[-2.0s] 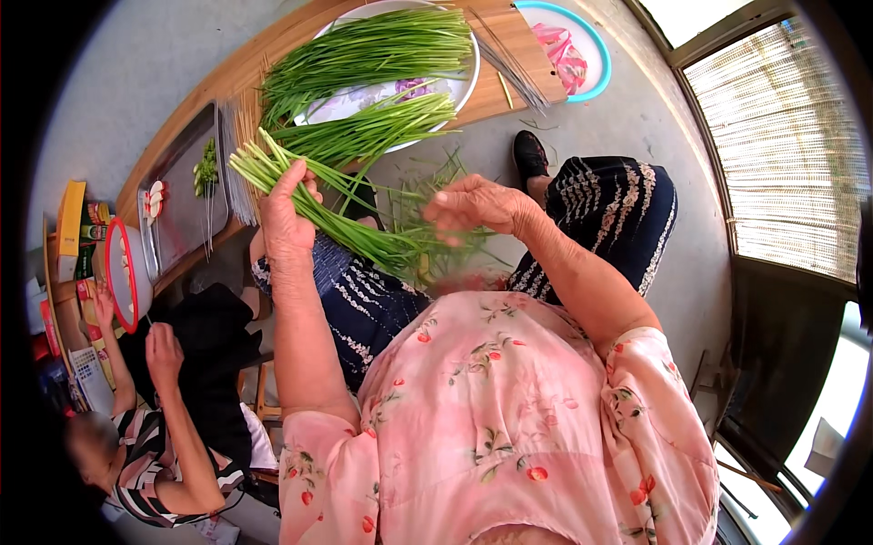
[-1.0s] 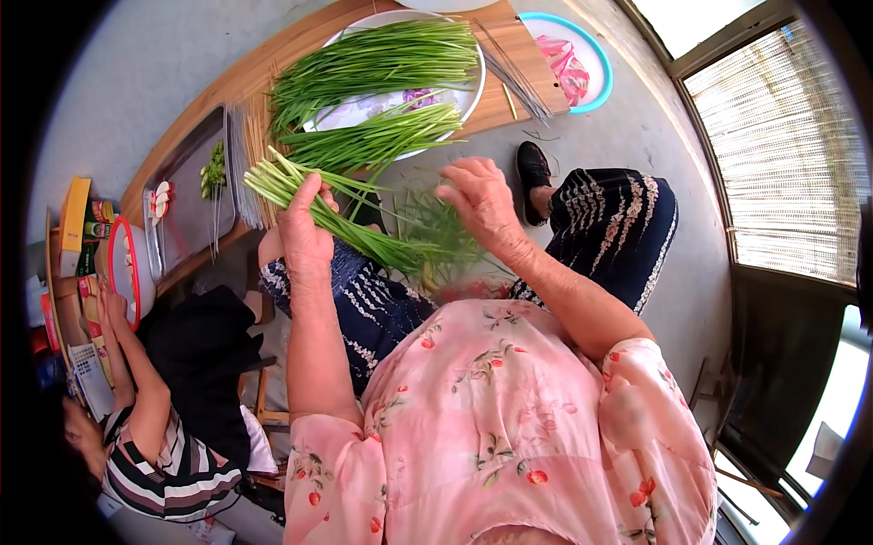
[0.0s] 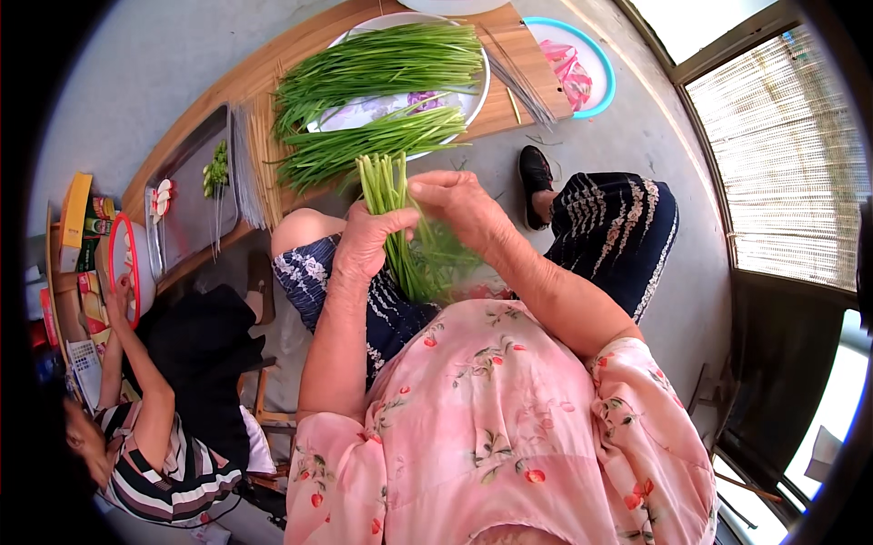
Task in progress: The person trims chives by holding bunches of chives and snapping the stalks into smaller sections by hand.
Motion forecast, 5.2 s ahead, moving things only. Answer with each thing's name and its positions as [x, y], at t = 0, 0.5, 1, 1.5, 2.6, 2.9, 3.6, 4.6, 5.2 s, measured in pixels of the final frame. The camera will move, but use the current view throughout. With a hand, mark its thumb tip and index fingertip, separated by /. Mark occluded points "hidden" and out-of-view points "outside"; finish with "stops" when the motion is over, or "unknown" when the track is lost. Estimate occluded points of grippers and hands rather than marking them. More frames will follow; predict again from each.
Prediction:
small bunch of green chives: hidden [432, 194] [512, 157] [532, 157] [501, 196] [462, 206] [494, 179] [510, 165] [560, 151]
left hand: [415, 214]/[412, 202] [416, 204]/[415, 201] [413, 208]/[418, 209] [422, 221]/[424, 221] [418, 209]/[418, 205] [424, 206]/[425, 202] [409, 193]/[413, 190] [428, 217]/[431, 218] [422, 223]/[423, 223]
right hand: [413, 187]/[403, 193] [415, 187]/[417, 194] [511, 122]/[504, 127] [538, 109]/[532, 111] [471, 152]/[469, 157] [426, 182]/[430, 192] [481, 126]/[470, 139] [510, 108]/[502, 118] [576, 93]/[563, 97]

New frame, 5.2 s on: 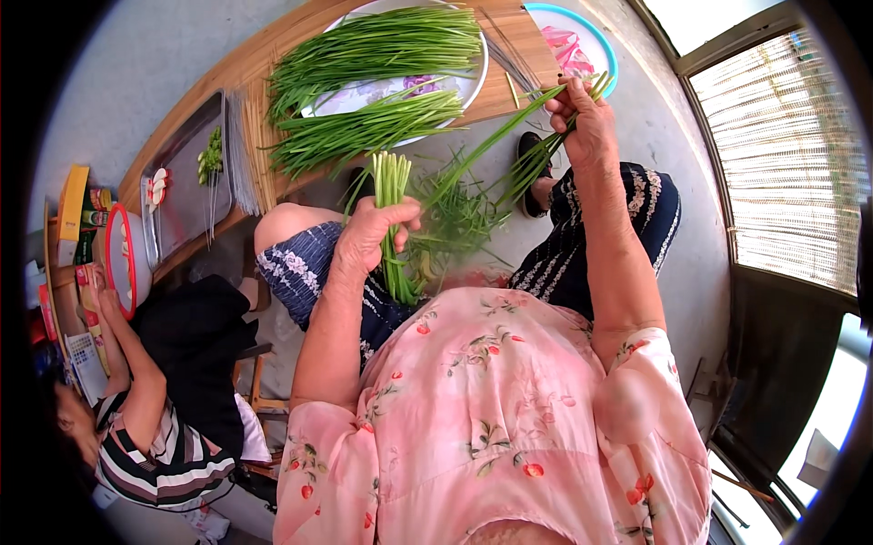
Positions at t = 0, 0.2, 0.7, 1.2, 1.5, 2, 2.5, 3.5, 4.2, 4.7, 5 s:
bunch of green chives: [390, 232] [391, 230] [382, 223] [401, 226] [399, 224] [402, 228] [399, 227] [377, 218] [395, 220] [379, 220] [399, 224]
small bunch of green chives: [558, 136] [563, 134] [571, 123] [456, 202] [464, 194] [459, 190] [472, 180] [481, 184] [463, 200] [485, 202] [482, 201]
left hand: [415, 207]/[416, 207] [414, 207]/[415, 207] [395, 190]/[396, 185] [422, 210]/[427, 196] [418, 201]/[423, 192] [423, 211]/[429, 206] [417, 198]/[419, 193] [386, 180]/[387, 178] [417, 194]/[415, 193] [396, 188]/[397, 183] [423, 195]/[427, 195]
right hand: [575, 78]/[562, 82] [585, 77]/[569, 80] [592, 81]/[570, 81] [417, 179]/[418, 183] [427, 171]/[426, 177] [422, 169]/[422, 172] [449, 150]/[448, 156] [454, 147]/[453, 157] [432, 189]/[434, 177] [453, 188]/[451, 182] [453, 173]/[446, 176]

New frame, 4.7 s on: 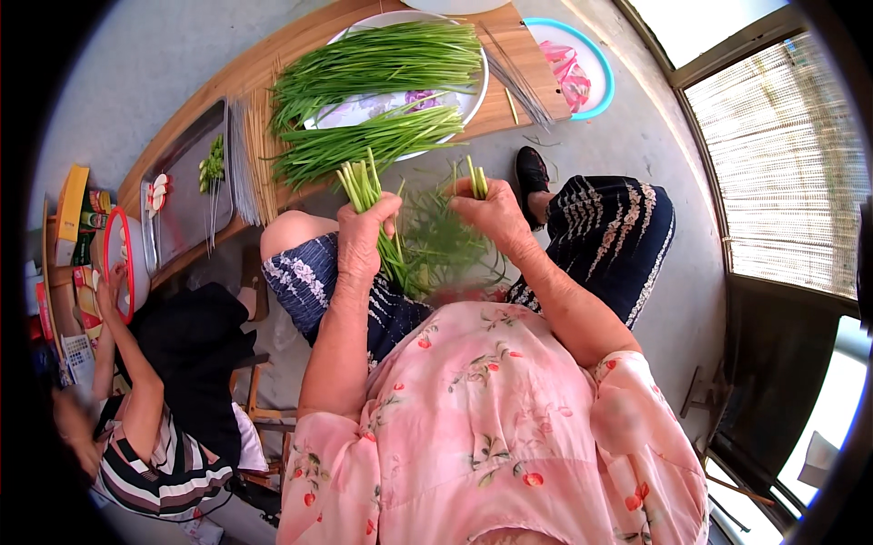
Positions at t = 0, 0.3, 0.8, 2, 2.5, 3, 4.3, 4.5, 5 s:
bunch of green chives: [381, 232] [401, 235] [408, 241] [396, 235] [409, 242] [396, 240] [371, 231] [361, 236] [419, 222]
small bunch of green chives: [484, 215] [482, 213] [520, 177] [555, 160] [463, 211] [525, 178] [548, 157] [553, 156] [545, 160]
left hand: [398, 200]/[399, 196] [425, 208]/[428, 208] [438, 226]/[439, 227] [415, 204]/[418, 206] [433, 217]/[434, 214] [417, 213]/[422, 220] [381, 196]/[383, 196] [370, 200]/[371, 197] [452, 197]/[450, 191]
right hand: [453, 202]/[451, 195] [454, 186]/[447, 189] [513, 135]/[503, 138] [544, 123]/[532, 135] [428, 186]/[431, 193] [525, 126]/[515, 130] [554, 106]/[549, 112] [563, 101]/[560, 109] [550, 105]/[545, 113]

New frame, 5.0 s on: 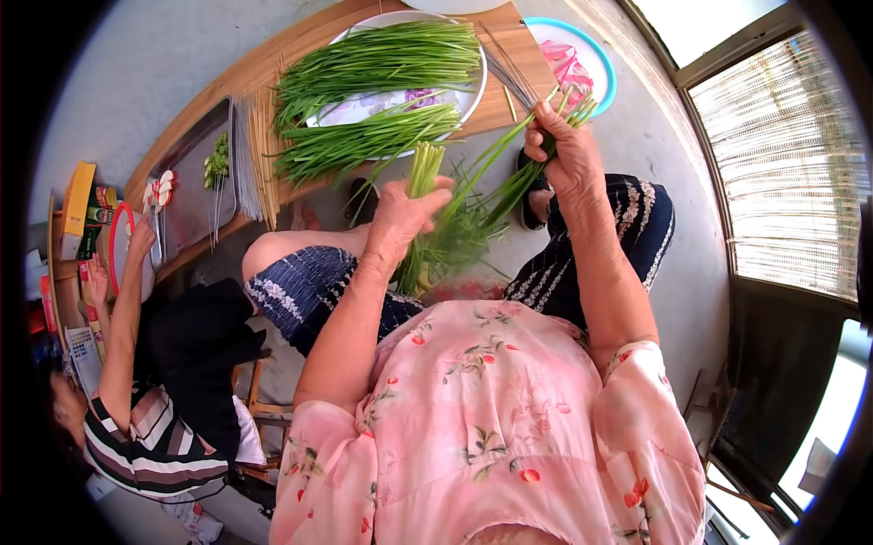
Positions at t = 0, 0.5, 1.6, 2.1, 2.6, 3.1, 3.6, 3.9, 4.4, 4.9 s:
bunch of green chives: [415, 218] [416, 227] [400, 239] [409, 234] [401, 233] [393, 228] [389, 236] [384, 231] [402, 229] [405, 232]
small bunch of green chives: [540, 157] [543, 161] [549, 155] [464, 215] [490, 193] [515, 175] [537, 164] [540, 161] [477, 201] [461, 217]
left hand: [447, 194]/[446, 188] [446, 205]/[447, 208] [419, 214]/[424, 212] [431, 221]/[434, 210] [426, 213]/[429, 216] [416, 205]/[420, 214] [414, 218]/[416, 222] [401, 209]/[403, 213] [425, 215]/[434, 201] [428, 218]/[432, 196]
right hand: [545, 102]/[539, 110] [546, 105]/[539, 113] [560, 107]/[550, 115] [427, 195]/[429, 198] [463, 160]/[465, 167] [506, 132]/[497, 139] [542, 110]/[531, 116] [561, 109]/[549, 113] [452, 161]/[452, 167] [425, 191]/[429, 193]

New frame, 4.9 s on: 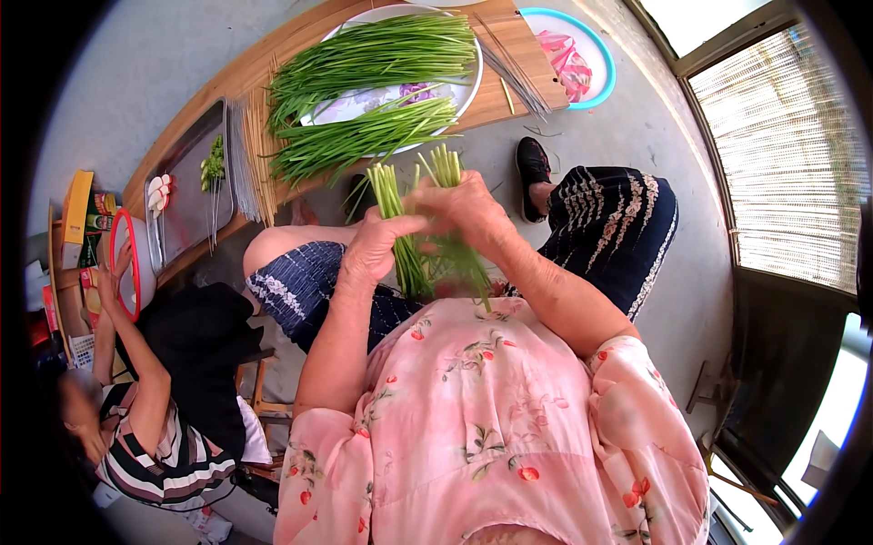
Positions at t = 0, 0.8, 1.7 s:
bunch of green chives: [400, 234] [393, 220] [342, 221]
small bunch of green chives: [457, 218] [473, 192] [532, 177]
left hand: [423, 220]/[427, 196] [423, 196]/[427, 192] [355, 180]/[354, 175]
right hand: [418, 191]/[423, 193] [439, 154]/[435, 160] [482, 154]/[483, 154]

